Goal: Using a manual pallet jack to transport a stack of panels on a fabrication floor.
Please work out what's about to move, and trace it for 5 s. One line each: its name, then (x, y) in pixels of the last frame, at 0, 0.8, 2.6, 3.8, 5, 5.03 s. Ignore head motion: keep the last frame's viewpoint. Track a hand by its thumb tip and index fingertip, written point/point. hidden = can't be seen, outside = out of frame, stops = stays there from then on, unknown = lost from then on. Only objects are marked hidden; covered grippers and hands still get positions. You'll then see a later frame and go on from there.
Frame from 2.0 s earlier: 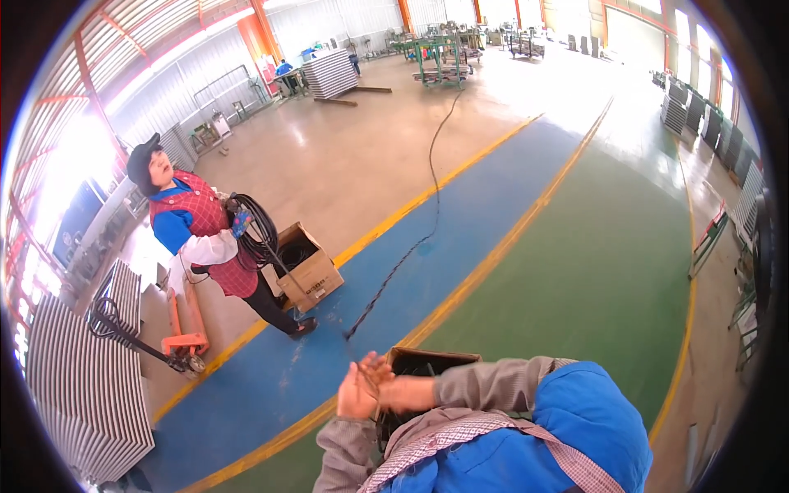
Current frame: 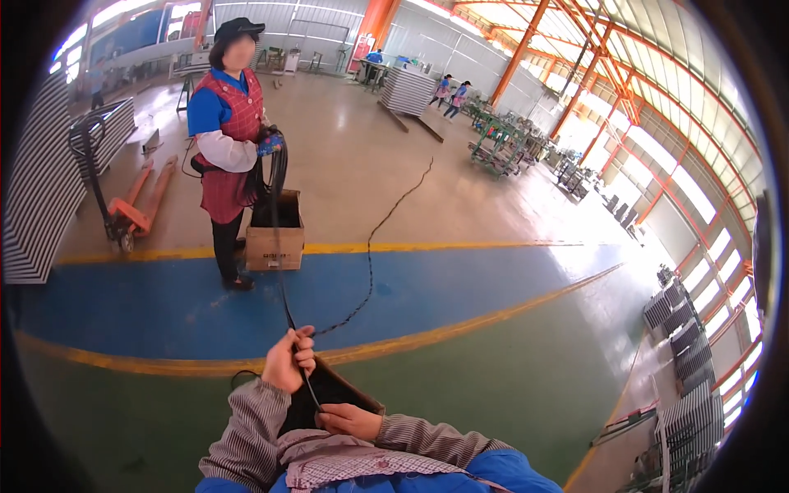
black rubber sealing strip: (306, 376) (340, 353) (350, 373) (332, 365) (351, 375) (351, 375)
left hand: (293, 334)/(311, 337) (347, 384)/(348, 383) (364, 414)/(361, 419) (332, 379)/(339, 390) (364, 416)/(366, 424) (364, 416)/(366, 424)
right hand: (325, 409)/(324, 420) (347, 355)/(334, 364) (344, 349)/(331, 355) (339, 367)/(323, 379) (343, 346)/(335, 353) (343, 346)/(336, 353)

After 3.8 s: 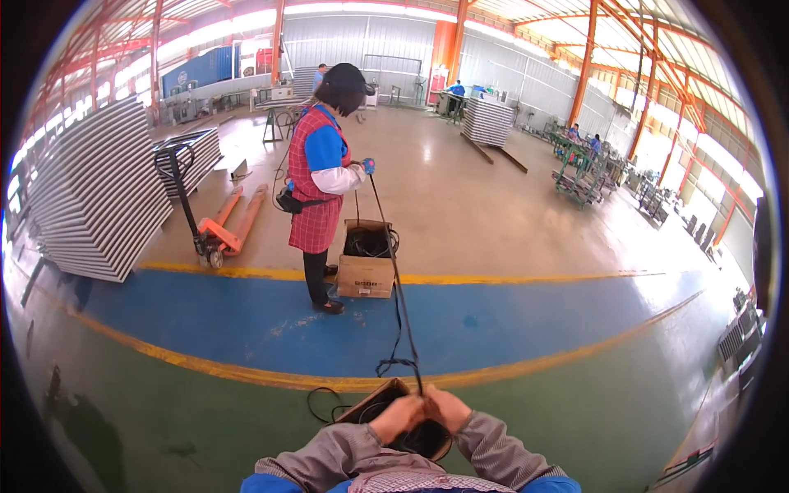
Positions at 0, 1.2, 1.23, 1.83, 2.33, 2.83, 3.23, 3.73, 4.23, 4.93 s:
black rubber sealing strip: (420, 386) (437, 396) (437, 396) (439, 391) (440, 378) (381, 379) (452, 390) (385, 386) (415, 373) (397, 389)
left hand: (418, 399)/(423, 409) (443, 435)/(443, 443) (443, 435)/(443, 443) (446, 437)/(445, 444) (437, 428)/(439, 430) (367, 335)/(379, 334) (446, 423)/(451, 423) (375, 335)/(390, 340) (417, 381)/(428, 384) (395, 359)/(409, 364)
right hand: (426, 388)/(409, 398) (432, 369)/(425, 375) (433, 369)/(425, 375) (434, 365)/(425, 371) (436, 346)/(430, 354) (403, 419)/(399, 420) (450, 353)/(438, 359) (407, 412)/(400, 418) (427, 386)/(420, 395) (410, 404)/(407, 411)

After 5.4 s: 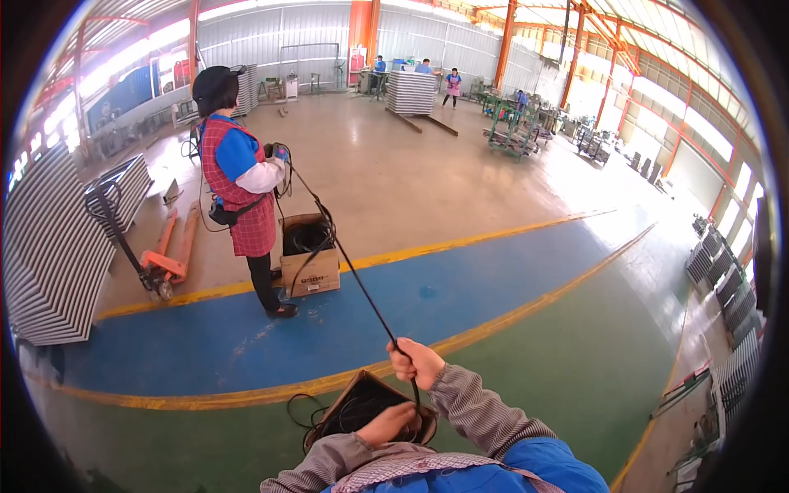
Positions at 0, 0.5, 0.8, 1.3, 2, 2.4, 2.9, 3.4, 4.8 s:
black rubber sealing strip: (413, 382) (384, 369) (354, 379) (399, 388) (442, 384) (416, 440) (462, 442) (424, 467) (396, 460)
left hand: (411, 406)/(420, 411) (383, 392)/(389, 394) (352, 366)/(368, 366) (416, 435)/(416, 438) (322, 398)/(321, 387) (300, 408)/(299, 407) (356, 475)/(340, 465) outside (384, 485)/(406, 485)
right hand: (399, 344)/(387, 352) (385, 364)/(375, 376) (365, 396)/(363, 399) (399, 353)/(382, 365) (574, 329)/(564, 336) (600, 396)/(594, 398) (501, 412)/(495, 414) (461, 435)/(457, 441) (413, 447)/(411, 463)

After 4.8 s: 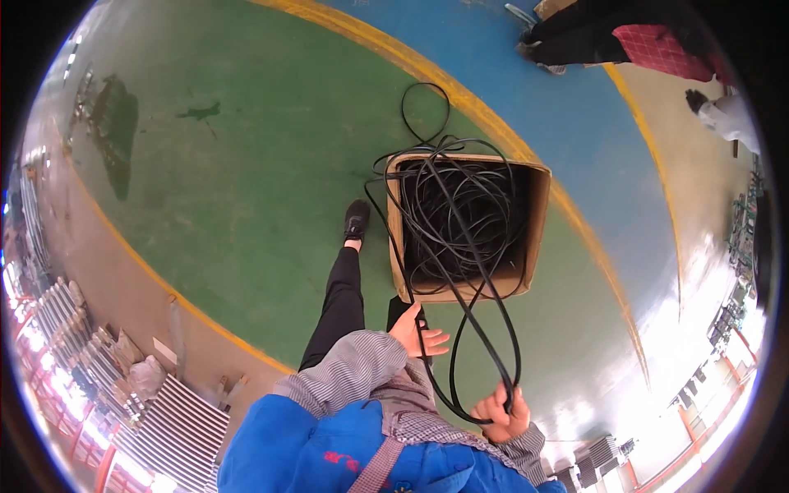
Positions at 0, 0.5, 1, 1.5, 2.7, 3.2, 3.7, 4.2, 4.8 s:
black rubber sealing strip: (475, 327) (466, 283) (453, 310) (448, 313) (472, 305) (514, 361) (577, 297) (575, 268) hidden
open cardboard box of rubber strip: (466, 227) (466, 227) (466, 227) (466, 227) (466, 227) (466, 227) (466, 227) (513, 107) outside
left hand: (418, 305)/(432, 323) (352, 180)/(356, 179) (481, 200)/(483, 194) (446, 222)/(455, 207) (442, 243)/(450, 228) (358, 261)/(356, 240) (250, 238)/(249, 233) (223, 98)/(224, 98) outside
right hand: (523, 386)/(501, 402) (551, 329)/(542, 322) (544, 343)/(537, 337) (521, 361)/(514, 356) (527, 363)/(524, 353) (568, 407)/(567, 400) (597, 347)/(593, 339) (637, 289)/(634, 277) unknown

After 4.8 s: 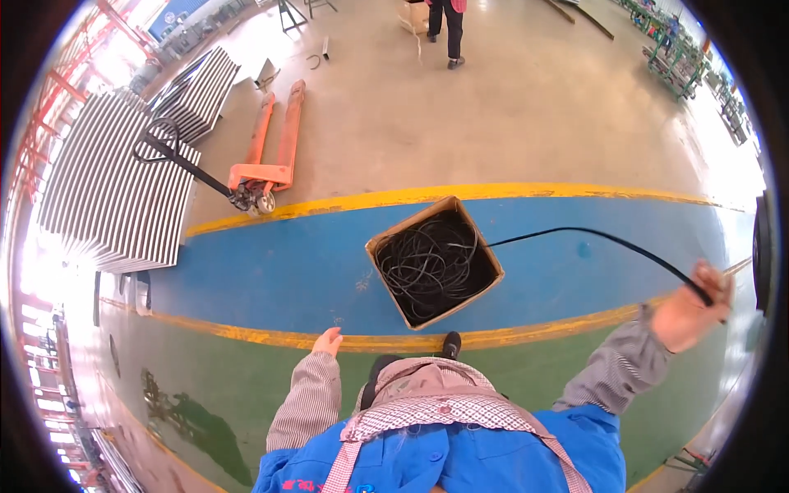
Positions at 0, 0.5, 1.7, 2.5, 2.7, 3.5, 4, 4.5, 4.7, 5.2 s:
black rubber sealing strip: (586, 230) (392, 111) (335, 10) (313, 5) outside outside outside outside outside outside
open cardboard box of rubber strip: (434, 264) (398, 228) (348, 86) (349, 88) (348, 78) (365, 30) (372, 38) (368, 27) (371, 22) (369, 3)
left hand: (340, 339)/(338, 330) (286, 342)/(286, 343) (294, 127)/(293, 128) (250, 131)/(248, 134) (238, 150)/(237, 157) (306, 39)/(306, 40) (303, 61)/(302, 64) (283, 50)/(282, 53) (281, 49)/(280, 52) outside
right hand: (716, 309)/(713, 271) (493, 79)/(488, 79) (395, 9)/(391, 13) (347, 4)/(346, 8) (337, 1)/(335, 5) outside outside outside outside outside

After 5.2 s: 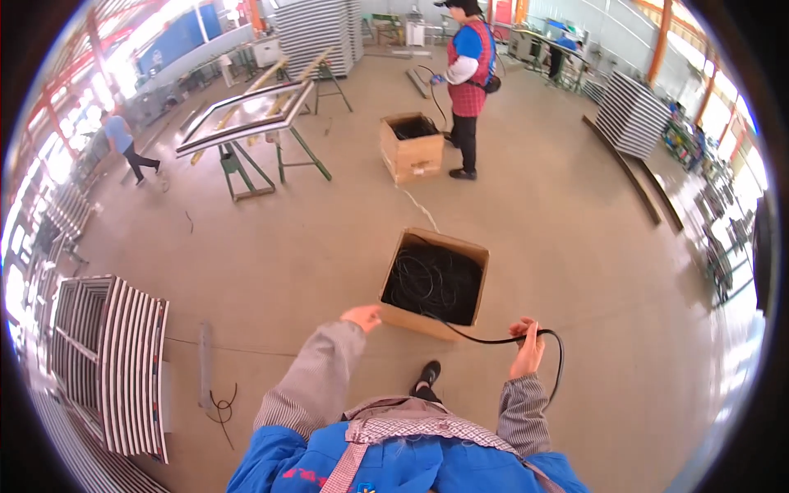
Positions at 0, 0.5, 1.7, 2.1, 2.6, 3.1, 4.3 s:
black rubber sealing strip: (505, 341) (493, 238) (410, 121) (408, 108) (388, 198) (356, 159) (356, 159)
open cardboard box of rubber strip: (434, 282) (432, 272) (400, 175) stops
left hand: (379, 321)/(379, 308) (341, 336)/(335, 338) (341, 178)/(339, 178) (303, 255)/(300, 264) (289, 207)/(287, 212) (259, 234)/(259, 239) (204, 183)/(200, 185)
right hand: (537, 321)/(524, 317) (513, 225)/(504, 228) (424, 117)/(419, 122) (417, 105)/(413, 111) (415, 184)/(416, 191) (335, 117)/(340, 117) (264, 158)/(265, 159)

